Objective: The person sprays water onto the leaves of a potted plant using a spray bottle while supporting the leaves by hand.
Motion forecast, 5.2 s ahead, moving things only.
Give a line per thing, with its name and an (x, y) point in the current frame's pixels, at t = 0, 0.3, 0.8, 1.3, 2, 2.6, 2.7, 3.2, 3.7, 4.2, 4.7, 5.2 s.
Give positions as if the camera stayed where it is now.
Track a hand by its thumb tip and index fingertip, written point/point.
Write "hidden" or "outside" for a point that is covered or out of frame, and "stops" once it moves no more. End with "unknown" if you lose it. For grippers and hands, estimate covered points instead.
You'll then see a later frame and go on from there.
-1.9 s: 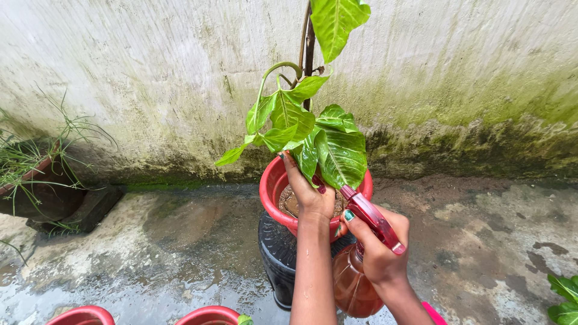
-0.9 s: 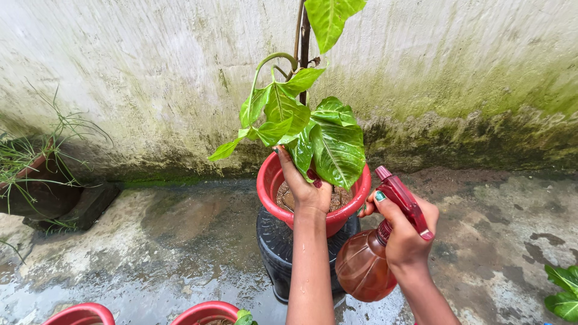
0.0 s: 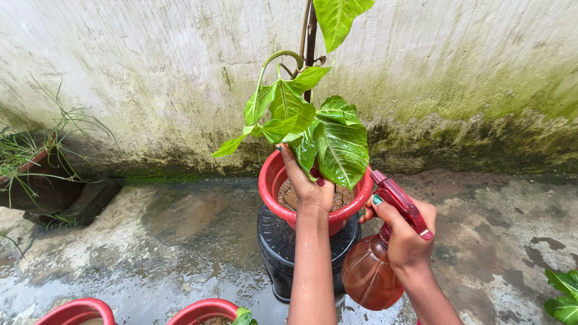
red translucent spray bottle: (377, 251) (377, 249) (380, 247) (409, 231) (382, 225) (376, 234) (375, 236) (368, 233) (366, 229) (357, 234) (354, 232) (365, 227)
left hand: (279, 148)/(296, 129) (280, 148)/(298, 128) (280, 147)/(300, 128) (278, 140)/(303, 119) (215, 136)/(255, 83) (226, 134)/(266, 85) (230, 137)/(271, 90) (240, 142)/(276, 139) (240, 144)/(284, 110) (245, 146)/(289, 115) (243, 143)/(288, 117) (244, 141)/(288, 108)
right hand: (380, 203)/(369, 197) (379, 201)/(368, 196) (382, 202)/(372, 195) (398, 179)/(388, 176) (379, 182)/(373, 172) (381, 195)/(369, 185) (376, 196)/(364, 186) (367, 187)/(359, 178) (361, 182)/(352, 176) (345, 189)/(338, 182) (348, 186)/(341, 177) (363, 180)/(356, 172)

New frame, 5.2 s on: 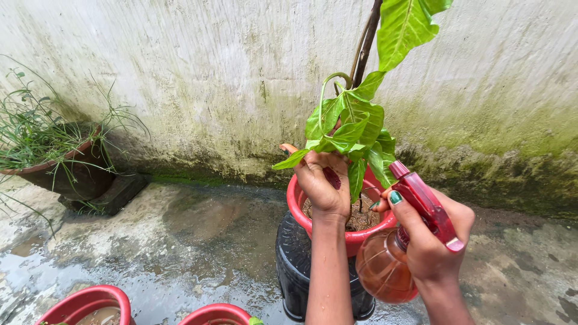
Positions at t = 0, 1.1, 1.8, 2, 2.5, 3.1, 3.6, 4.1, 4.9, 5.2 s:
red translucent spray bottle: (396, 244) (411, 241) (393, 252) (390, 252) (406, 246) (417, 242) (413, 244) (416, 245) (431, 247) (426, 249)
left hand: (282, 149)/(327, 123) (283, 152)/(317, 167) (288, 150)/(316, 166) (288, 151)/(316, 167) (289, 152)/(315, 165) (303, 151)/(315, 159) (292, 151)/(316, 168) (297, 151)/(320, 167) stops
right hand: (397, 198)/(390, 189) (420, 192)/(411, 184) (389, 206)/(380, 196) (387, 206)/(377, 199) (405, 198)/(398, 188) (423, 196)/(416, 184) (415, 197)/(407, 189) (418, 197)/(409, 189) (443, 197)/(430, 186) (435, 199)/(421, 190)

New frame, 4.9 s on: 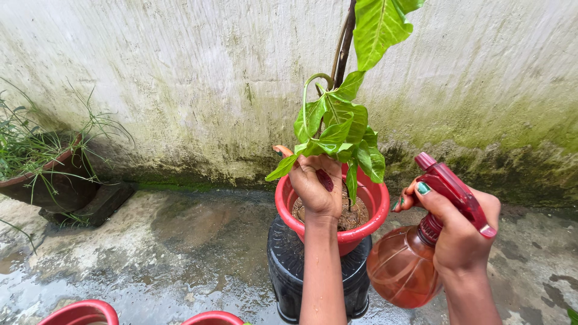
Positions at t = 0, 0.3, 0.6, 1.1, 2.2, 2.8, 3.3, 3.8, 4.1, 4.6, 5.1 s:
red translucent spray bottle: (417, 242) (413, 244) (396, 248) (389, 250) (436, 229) (463, 219) (514, 198) (507, 205) (511, 211) (500, 211) (496, 214)
left hand: (281, 153)/(308, 167) (280, 152)/(308, 165) (294, 152)/(312, 151) (280, 152)/(314, 146) (271, 147)/(308, 129) (268, 75)/(276, 61) outside (300, 13)/outside (306, 16)/outside (303, 22)/(382, 3) (302, 26)/(380, 7)
right hand: (426, 192)/(414, 182) (419, 195)/(405, 186) (395, 198)/(383, 190) (385, 202)/(373, 194) (444, 190)/(434, 174) (465, 161)/(442, 158) (525, 106)/(495, 106) (507, 113)/(477, 111) (501, 119)/(475, 121) (500, 124)/(474, 122) (488, 136)/(464, 132)

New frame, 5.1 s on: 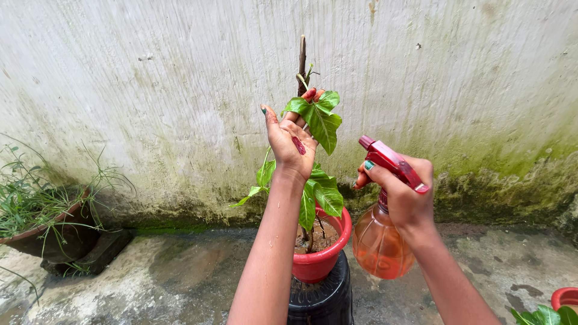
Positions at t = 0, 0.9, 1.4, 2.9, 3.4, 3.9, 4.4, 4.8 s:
red translucent spray bottle: (384, 218) (386, 217) (383, 221) (371, 226) (369, 213) (373, 221) (375, 220) (384, 217)
left hand: (262, 104)/(311, 91) (266, 113)/(310, 100) (265, 117)/(304, 99) (268, 126)/(305, 108) stops
right hand: (372, 169)/(362, 167) (375, 169)/(367, 169) (373, 174)/(364, 174) (356, 181)/(348, 182) (360, 165)/(350, 165) (362, 172)/(353, 172) (367, 172)/(358, 172) (378, 169)/(369, 170)

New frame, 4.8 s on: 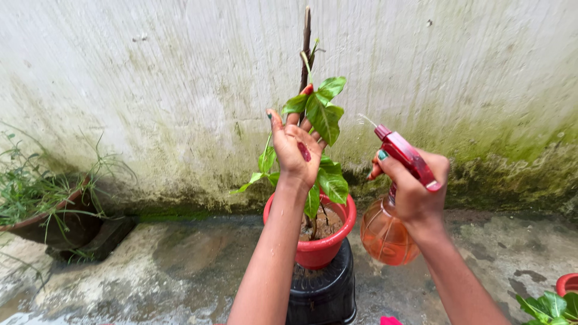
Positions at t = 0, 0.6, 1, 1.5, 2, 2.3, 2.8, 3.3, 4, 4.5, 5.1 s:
red translucent spray bottle: (392, 208) (392, 214) (386, 214) (386, 217) (388, 232) (389, 241) (385, 249) (367, 253) (363, 251) (358, 264) (357, 265)
left hand: (268, 113)/(306, 96) (270, 113)/(307, 94) (271, 115)/(310, 97) (271, 117)/(308, 97) (285, 164)/(302, 166) (289, 174)/(306, 174) (285, 180)/(308, 166) (284, 192)/(308, 179) stops
right hand: (386, 158)/(376, 158) (379, 163)/(373, 170) (371, 163)/(365, 166) (370, 167)/(364, 171) (374, 185)/(367, 195) (371, 193)/(367, 204) (375, 205)/(369, 205) (363, 212)/(357, 210) (358, 209)/(352, 209) (349, 222)/(343, 223) (348, 223)/(342, 220)

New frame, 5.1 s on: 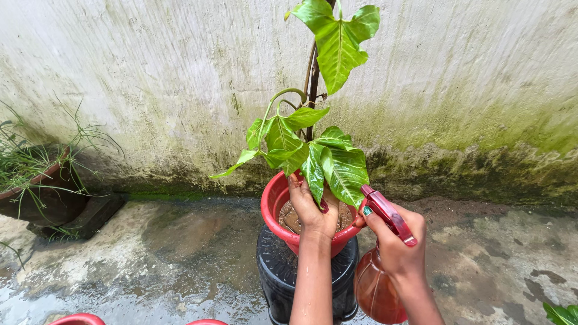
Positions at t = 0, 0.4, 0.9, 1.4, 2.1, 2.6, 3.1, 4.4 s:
right hand: (370, 213)/(361, 210) (369, 214)/(360, 215) (370, 216)/(362, 213) (380, 214)/(372, 215) (386, 214)/(377, 214) (380, 217)/(372, 217) (371, 219)/(364, 214) (388, 213)/(378, 212)

